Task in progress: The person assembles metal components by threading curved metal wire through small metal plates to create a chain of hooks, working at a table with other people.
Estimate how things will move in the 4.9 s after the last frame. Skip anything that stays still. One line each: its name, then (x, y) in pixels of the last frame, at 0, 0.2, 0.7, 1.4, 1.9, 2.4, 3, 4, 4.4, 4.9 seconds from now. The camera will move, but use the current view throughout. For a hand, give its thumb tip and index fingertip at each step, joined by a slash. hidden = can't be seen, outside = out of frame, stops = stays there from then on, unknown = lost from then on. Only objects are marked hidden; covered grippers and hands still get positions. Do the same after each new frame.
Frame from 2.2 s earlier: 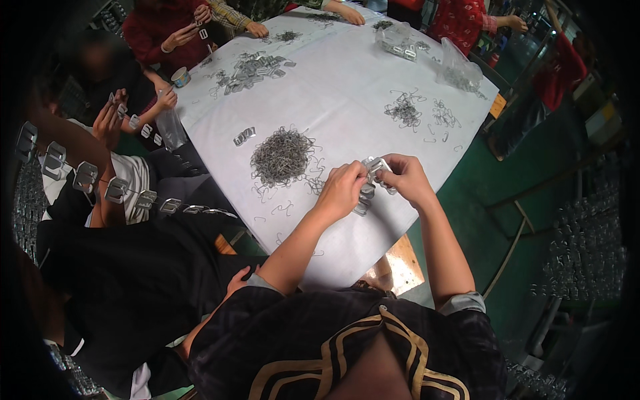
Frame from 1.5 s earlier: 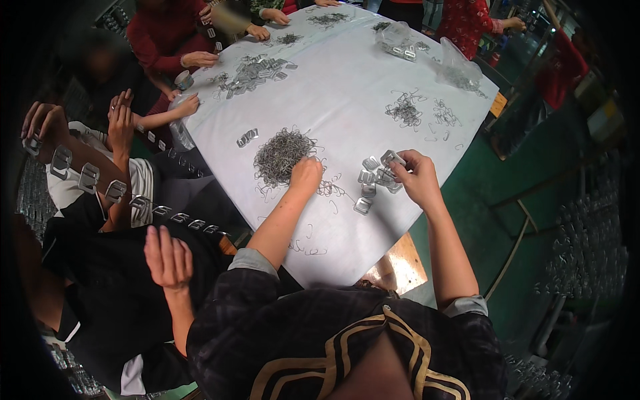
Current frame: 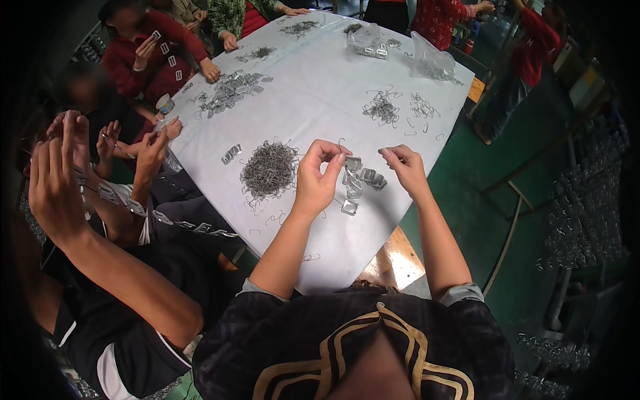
chain of metal plates and hooks: (353, 175) (346, 171) (346, 180) (359, 186) (361, 190) (370, 175) (399, 176) (416, 180) (364, 183) (355, 197)
slotted metal plate: (368, 175) (368, 176) (374, 155) (368, 166) (371, 174) (373, 155) (425, 150) (428, 160) (370, 170) (353, 185)
left hand: (342, 154)/(340, 154) (337, 154)/(335, 152) (339, 164)/(337, 163) (350, 178)/(353, 173) (354, 183)/(357, 180) (326, 158)/(329, 153) (284, 161)/(285, 159) (289, 164)/(283, 165) (347, 161)/(345, 160) (345, 162)/(344, 159)
right hand: (381, 155)/(382, 152) (367, 183)/(373, 173) (371, 158)/(374, 156) (366, 178)/(369, 170) (368, 187)/(377, 180) (381, 157)/(389, 159) (431, 151)/(434, 156) (432, 164)/(434, 167) (377, 174)/(376, 168) (361, 185)/(362, 179)

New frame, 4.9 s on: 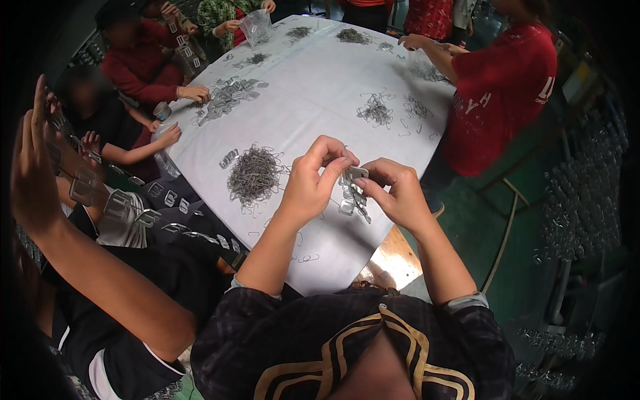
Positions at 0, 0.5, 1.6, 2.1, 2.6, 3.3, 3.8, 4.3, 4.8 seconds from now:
chain of metal plates and hooks: (355, 192) (313, 186) (468, 216) (476, 204) (470, 212) (449, 206) (433, 214) (431, 219) (452, 238)
slotted metal plate: (355, 175) (322, 164) hidden hidden hidden hidden hidden hidden hidden
slotted metal plate: (362, 190) (362, 191) (480, 186) (483, 190) (499, 181) (461, 176) (434, 184) (430, 189) (448, 208)
curved wire hook: (347, 153) (305, 138) hidden hidden hidden hidden hidden hidden hidden
curved wire hook: hidden hidden hidden hidden hidden hidden (424, 176) (427, 170) (442, 189)
left hand: (345, 157)/(344, 155) (305, 147)/(302, 145) (467, 200)/(460, 193) (470, 205)/(462, 199) (257, 205)/(255, 207) (271, 199)/(272, 200) (423, 194)/(417, 191) (425, 186)/(423, 180) (439, 209)/(440, 202)
right hand: (360, 181)/(361, 175) (364, 198)/(370, 192) (485, 195)/(476, 147) (491, 192)/(490, 150) (507, 184)/(514, 156) (466, 186)/(471, 151) (435, 194)/(448, 155) (429, 197)/(441, 155) (370, 202)/(376, 191)

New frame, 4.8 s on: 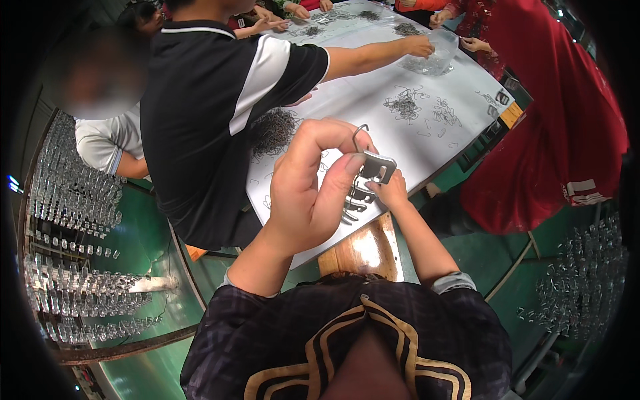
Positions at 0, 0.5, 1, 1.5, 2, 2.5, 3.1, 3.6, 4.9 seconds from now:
chain of metal plates and hooks: (362, 190) (391, 235) (411, 231) (422, 230) (438, 216) (411, 216) (380, 233) (361, 244) (401, 227)
slotted metal plate: (376, 167) (395, 229) hidden hidden hidden hidden hidden hidden hidden
slotted metal plate: hidden (407, 174) (425, 214) (444, 215) (461, 203) (421, 205) (382, 220) (362, 242) hidden
slotted metal plate: hidden (344, 184) (344, 184) (344, 184) (344, 184) (344, 184) (344, 184) (342, 182) (424, 213)
curved wire hook: (359, 137) (392, 215) hidden hidden hidden hidden hidden hidden hidden
curved wire hook: hidden hidden hidden hidden hidden (346, 190) (374, 210) (351, 226) hidden
left hand: (354, 157)/(352, 147) (383, 226)/(386, 221) (406, 231)/(403, 228) (297, 165)/(297, 164) (291, 157)/(288, 156) (344, 192)/(344, 191) (370, 219)/(369, 217) (346, 234)/(347, 231) (357, 163)/(350, 148)
right hand: (369, 184)/(379, 176) (404, 183)/(407, 179) (428, 221)/(432, 217) (448, 215)/(448, 216) (463, 206)/(464, 209) (426, 207)/(425, 207) (385, 225)/(384, 221) (343, 189)/(347, 180) (423, 222)/(432, 216)

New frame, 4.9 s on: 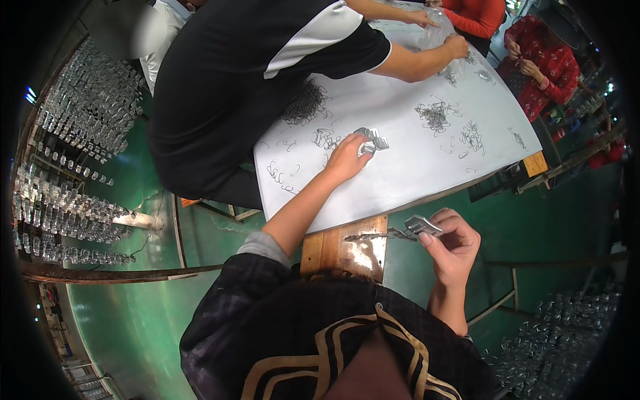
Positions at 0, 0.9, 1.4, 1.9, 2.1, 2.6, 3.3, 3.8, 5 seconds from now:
chain of metal plates and hooks: (395, 234) (404, 232) (405, 243) (407, 243) (399, 238) (393, 239) (392, 225) (385, 231) (383, 232)
slotted metal plate: (423, 227) (443, 230) (440, 238) (433, 236) (422, 235) (415, 230) (408, 219) (399, 218) (396, 220)
small pile of metal plates: (369, 142) (350, 190) stops
left hand: (371, 157)/(368, 140) (293, 139)/(295, 132) (303, 140)/(300, 138) (309, 156)/(306, 156) (299, 158)/(295, 160) (300, 155)/(296, 155) (299, 158)/(296, 161) (298, 161)/(296, 166) (306, 179)/(306, 183)
right hand: (419, 236)/(430, 233) (439, 241)/(450, 238) (436, 248)/(447, 246) (429, 246)/(438, 244) (419, 243)/(427, 239) (411, 237)/(421, 235) (406, 227)/(416, 227) (396, 228)/(407, 228) (394, 229)/(404, 228)

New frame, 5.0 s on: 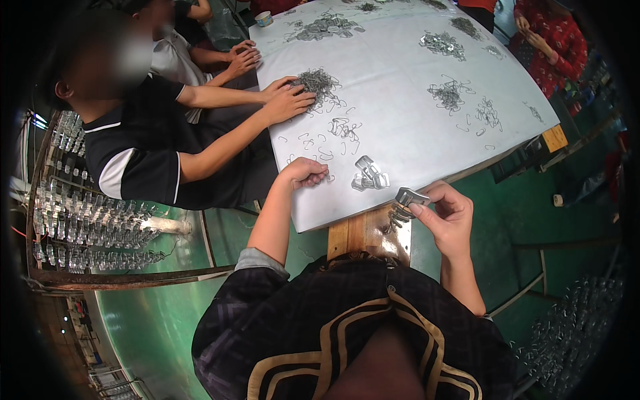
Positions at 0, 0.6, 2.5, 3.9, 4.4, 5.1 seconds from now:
chain of metal plates and hooks: (401, 211) (396, 207) (363, 209) (397, 209) (337, 227) (203, 232)
slotted metal plate: (412, 197) (407, 196) (367, 205) hidden hidden hidden
slotted metal plate: hidden hidden (383, 162) (441, 164) (374, 193) (216, 211)
curved wire hook: hidden (379, 178) (363, 183) hidden hidden hidden
curved wire hook: hidden hidden hidden hidden (323, 177) (195, 212)
left hand: (326, 168)/(326, 173) (375, 183)/(372, 180) (359, 191)/(357, 191) (327, 185)/(328, 185) (319, 176)/(317, 177) (198, 223)/(187, 218)
right hand: (411, 207)/(421, 206) (407, 206)/(415, 206) (389, 162)/(390, 166) (461, 166)/(459, 156) (395, 199)/(396, 188) (221, 220)/(223, 218)

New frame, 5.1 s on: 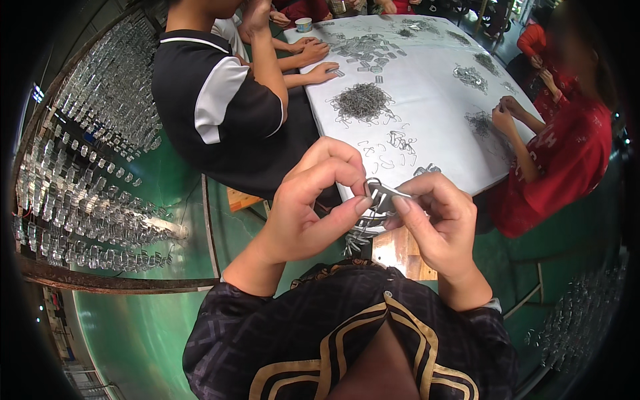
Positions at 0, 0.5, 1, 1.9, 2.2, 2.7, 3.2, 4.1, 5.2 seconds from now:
chain of metal plates and hooks: (368, 215) (346, 220) (357, 234) (363, 228) (362, 222) (354, 217) (365, 226) (350, 215) (349, 221)
slotted metal plate: (388, 191) (348, 212) (358, 231) hidden hidden hidden hidden hidden hidden
slotted metal plate: hidden hidden (421, 183) (380, 202) (370, 202) (367, 211) (369, 223) (358, 213) hidden
slotted metal plate: hidden hidden hidden (418, 191) (418, 191) (418, 191) (418, 191) (418, 191) (382, 207)
curved wire hook: (372, 187) (337, 197) hidden hidden hidden hidden hidden hidden hidden
curved wire hook: hidden hidden hidden hidden hidden hidden hidden (349, 199) (350, 214)
left hand: (365, 203)/(360, 193) (336, 207)/(334, 202) (345, 227)/(347, 223) (357, 226)/(357, 223) (356, 221)/(355, 216) (353, 209)/(354, 205) (387, 166)/(386, 167) (345, 205)/(346, 204) (344, 215)/(345, 214)
right hand: (398, 201)/(397, 199) (377, 196)/(377, 190) (424, 189)/(426, 179) (380, 203)/(382, 191) (373, 206)/(376, 193) (371, 219)/(376, 213) (373, 228)/(378, 224) (359, 218)/(364, 211) (384, 196)/(386, 201)

